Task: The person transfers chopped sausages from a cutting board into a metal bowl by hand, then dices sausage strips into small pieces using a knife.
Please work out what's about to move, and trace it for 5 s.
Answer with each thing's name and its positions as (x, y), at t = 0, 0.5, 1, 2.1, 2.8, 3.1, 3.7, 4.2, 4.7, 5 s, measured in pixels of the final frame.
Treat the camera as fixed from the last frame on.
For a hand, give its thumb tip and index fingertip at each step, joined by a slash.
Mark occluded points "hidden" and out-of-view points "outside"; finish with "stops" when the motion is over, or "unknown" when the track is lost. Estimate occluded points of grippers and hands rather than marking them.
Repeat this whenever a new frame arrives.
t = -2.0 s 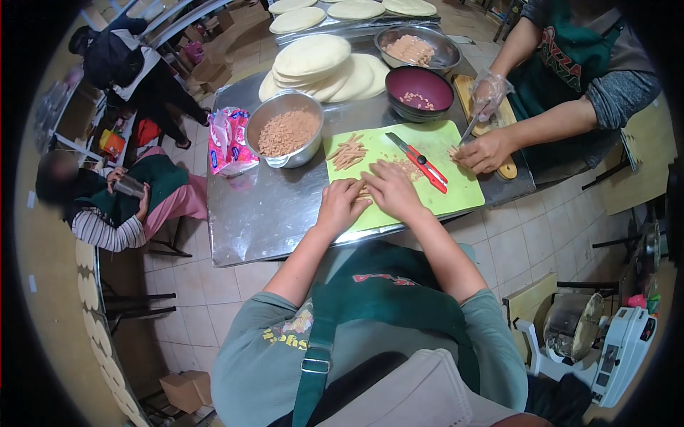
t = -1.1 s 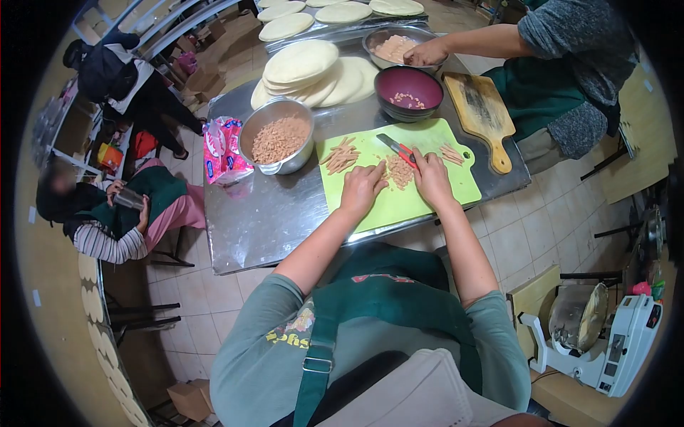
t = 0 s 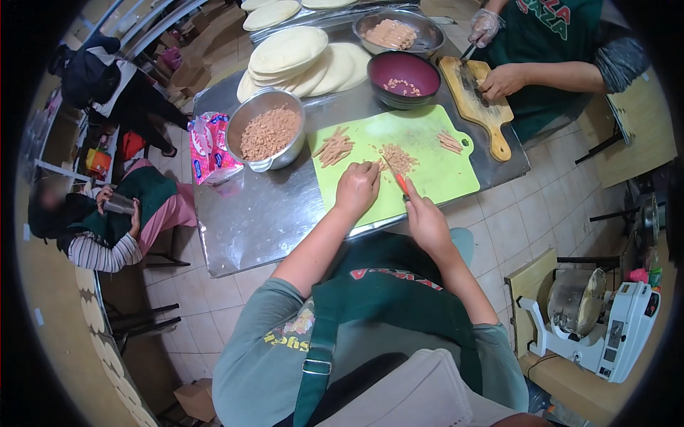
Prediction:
red-handled knife: (402, 183) (391, 178) (399, 184) (399, 193) (389, 183) (397, 199) (384, 182) (392, 187) (383, 180) (396, 201)
left hand: (378, 175)/(378, 167) (379, 174)/(378, 167) (378, 175)/(379, 167) (378, 176)/(374, 174) (376, 178)/(376, 172) (375, 177)/(374, 171) (375, 177)/(372, 176) stops
right hand: (409, 206)/(409, 180) (400, 204)/(396, 177) (411, 213)/(403, 181) (410, 224)/(402, 193) (398, 208)/(394, 180) (408, 226)/(402, 198) (396, 217)/(388, 183) (405, 214)/(400, 186) (400, 203)/(385, 175) (410, 228)/(403, 202)

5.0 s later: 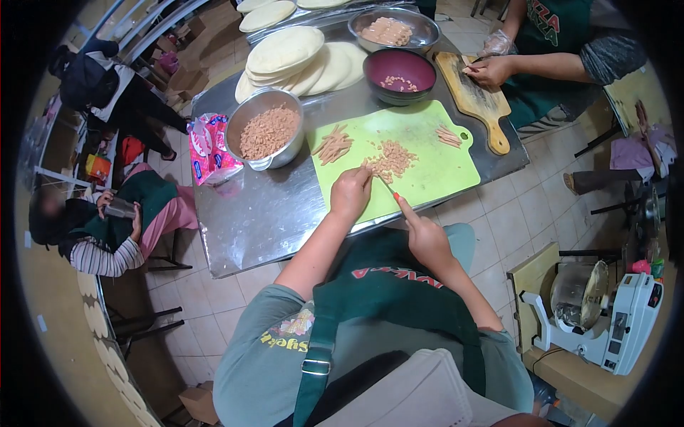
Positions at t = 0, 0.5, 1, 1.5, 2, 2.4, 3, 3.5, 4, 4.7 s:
red-handled knife: (397, 196) (380, 179) (396, 194) (378, 173) (394, 197) (380, 182) (384, 186) (382, 185) (389, 193) (390, 202)
right hand: (411, 223)/(403, 197) (394, 207)/(385, 179) (407, 222)/(402, 197) (398, 200)/(381, 172) (408, 224)/(400, 198) (391, 207)/(385, 181) (401, 213)/(390, 186) (397, 213)/(385, 186) (402, 219)/(396, 193) (406, 231)/(396, 205)

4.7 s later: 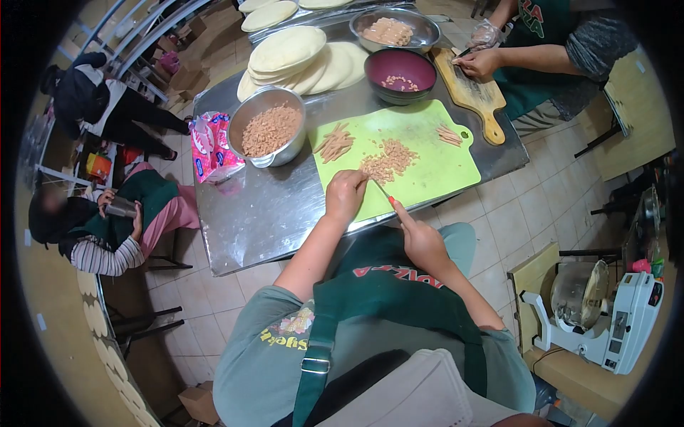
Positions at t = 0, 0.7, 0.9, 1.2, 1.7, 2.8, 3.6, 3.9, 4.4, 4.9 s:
red-handled knife: (391, 200) (375, 179) (388, 195) (389, 190) (372, 179) (372, 185) (382, 189) (376, 186) (380, 194) (374, 193)
right hand: (407, 228)/(397, 202) (397, 209)/(377, 179) (406, 223)/(393, 196) (405, 217)/(398, 190) (390, 207)/(376, 181) (391, 216)/(375, 185) (399, 212)/(389, 186) (391, 211)/(381, 185) (396, 221)/(386, 195) (392, 219)/(379, 193)

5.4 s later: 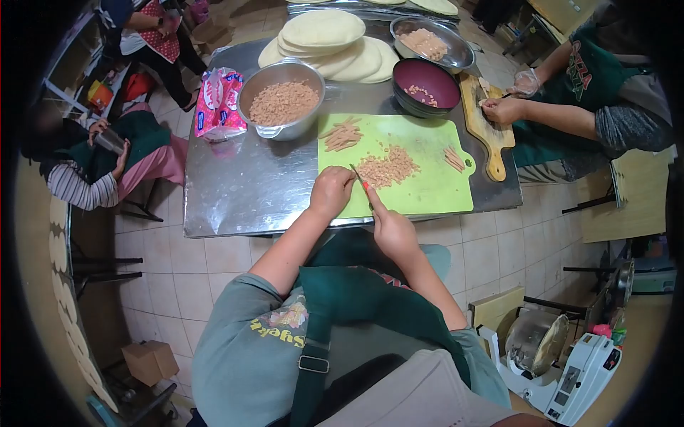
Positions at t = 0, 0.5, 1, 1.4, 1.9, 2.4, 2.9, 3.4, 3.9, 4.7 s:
red-handled knife: (366, 186) (379, 204) (369, 195) (368, 196) (370, 195) (365, 191) (382, 201) (408, 200) (411, 200) (395, 204)
left hand: (352, 180)/(351, 177) (352, 179)/(348, 178) (352, 180)/(349, 180) (349, 179)/(345, 180) (350, 180)/(346, 180) (350, 181)/(345, 181) (347, 179)/(346, 173) (368, 183)/(367, 175) (368, 184)/(366, 178) (355, 158)/(350, 154)
right hand: (376, 216)/(370, 187) (389, 235)/(387, 208) (380, 224)/(373, 196) (379, 225)/(373, 197) (382, 225)/(375, 197) (377, 219)/(369, 192) (394, 229)/(388, 202) (417, 229)/(416, 202) (420, 230)/(419, 204) (408, 233)/(406, 205)

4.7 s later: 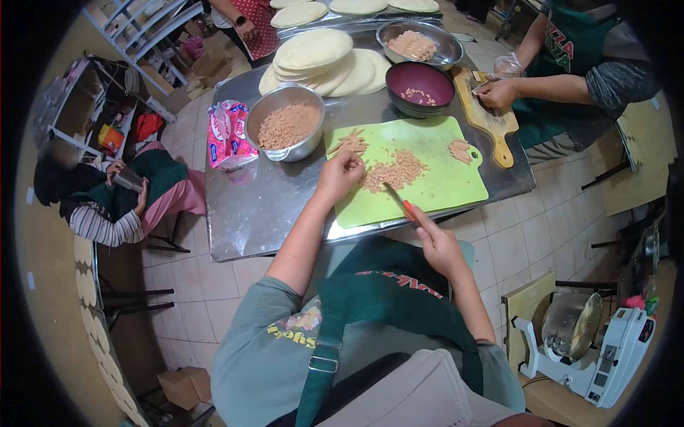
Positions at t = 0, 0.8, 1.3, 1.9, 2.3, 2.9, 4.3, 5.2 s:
red-handled knife: (406, 206) (372, 201) (379, 211) (376, 207) (376, 213) (386, 205) (427, 178) (442, 157)
left hand: (362, 168)/(357, 165) (351, 193)/(348, 192) (352, 190)/(347, 192) (350, 192)/(346, 194) (351, 192)/(346, 193) (327, 182)/(322, 173) (350, 206)/(335, 165) (394, 169)/(397, 158)
right hand: (423, 232)/(417, 205) (389, 225)/(380, 200) (395, 240)/(384, 214) (391, 235)/(380, 209) (393, 242)/(383, 216) (403, 233)/(395, 204) (439, 201)/(444, 188) (438, 181)/(438, 173)

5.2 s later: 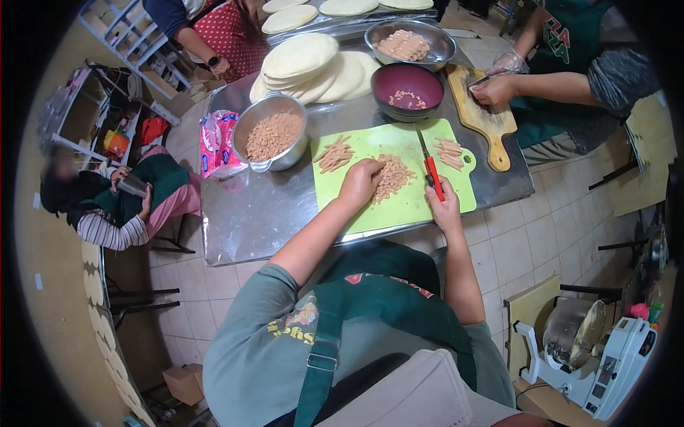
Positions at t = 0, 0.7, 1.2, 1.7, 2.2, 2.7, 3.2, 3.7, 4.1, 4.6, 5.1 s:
red-handled knife: (430, 163) (431, 165) (436, 161) (448, 165) (453, 167) (451, 166) (453, 166) (453, 166) (428, 163) (399, 182) (400, 185)
bunch of sausage strips: (449, 154) (449, 154) (449, 154) (449, 154) (455, 158) (455, 155) (441, 155) (365, 160) (350, 191) (344, 192) (343, 191)
left hand: (380, 176)/(383, 165) (392, 203)/(375, 161) (406, 151)/(401, 136) (430, 167)/(429, 148) (458, 169)/(457, 154) (457, 164)/(455, 157) (451, 151)/(449, 148) (372, 170)/(369, 160) (360, 198)/(351, 176) (344, 191)/(342, 183) (342, 185)/(339, 180)
right hand: (426, 188)/(426, 180) (426, 188)/(427, 180) (429, 187)/(429, 177) (435, 188)/(436, 179) (438, 189)/(439, 183) (438, 189)/(439, 181) (438, 189)/(439, 182) (440, 188)/(441, 181) (424, 190)/(424, 184) (402, 212)/(403, 208) (401, 214)/(402, 210)

